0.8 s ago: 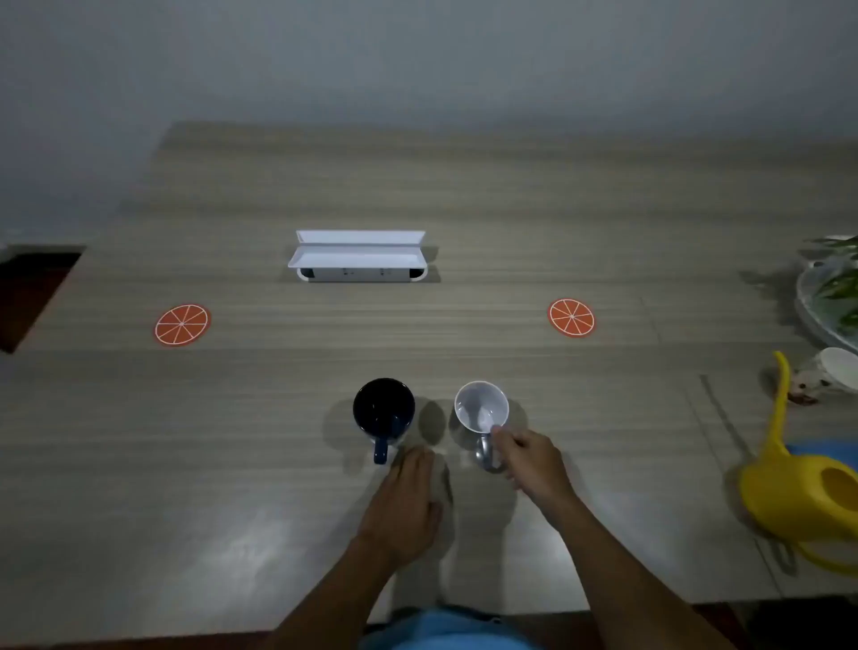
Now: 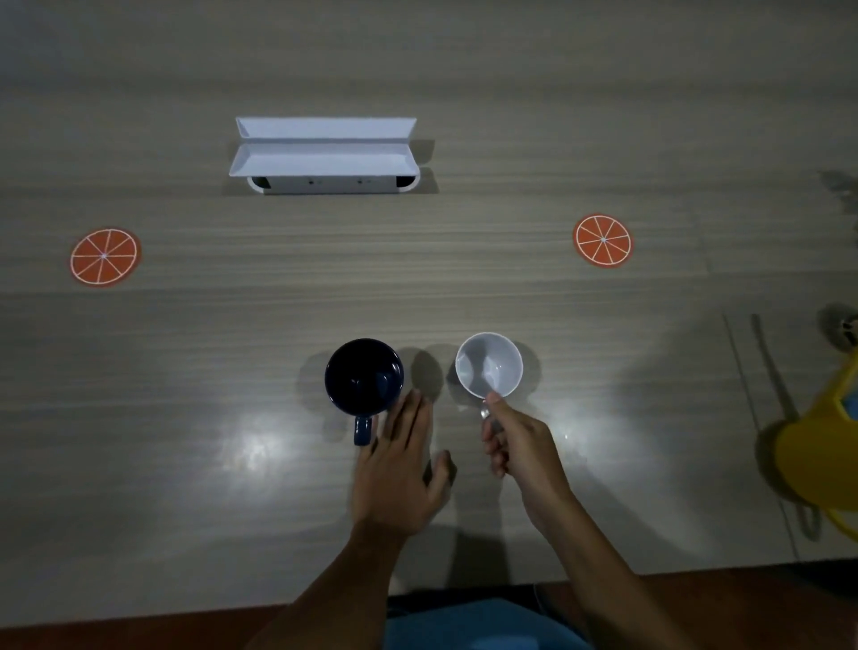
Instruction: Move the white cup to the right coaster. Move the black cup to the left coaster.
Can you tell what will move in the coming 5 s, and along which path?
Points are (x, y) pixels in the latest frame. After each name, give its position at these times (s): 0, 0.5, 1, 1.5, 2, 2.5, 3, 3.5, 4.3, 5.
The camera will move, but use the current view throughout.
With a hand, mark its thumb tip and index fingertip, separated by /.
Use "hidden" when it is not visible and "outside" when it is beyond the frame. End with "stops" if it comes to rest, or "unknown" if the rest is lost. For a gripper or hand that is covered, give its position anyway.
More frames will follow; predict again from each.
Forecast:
white cup: (488, 370) (598, 269) (623, 222) (622, 221) (635, 213) (628, 215) (628, 215) (628, 215) (628, 215) hidden
black cup: (363, 379) (363, 379) (363, 379) (363, 379) (363, 379) (363, 379) (363, 379) (360, 380) (260, 335) (67, 213)
left hand: (442, 449)/(423, 396) (441, 451)/(422, 399) (445, 458)/(425, 405) (444, 460)/(426, 406) (443, 458)/(425, 405) (443, 458)/(426, 405) (440, 461)/(419, 408) (370, 472)/(344, 418) (210, 420)/(172, 377) (155, 386)/(118, 351)
right hand: (489, 394)/(482, 440) (601, 289)/(584, 319) (624, 237)/(602, 265) (623, 234)/(601, 264) (640, 225)/(616, 254) (624, 246)/(618, 253) (490, 353)/(483, 369) (350, 418)/(354, 444) (278, 361)/(261, 395) (82, 236)/(67, 259)

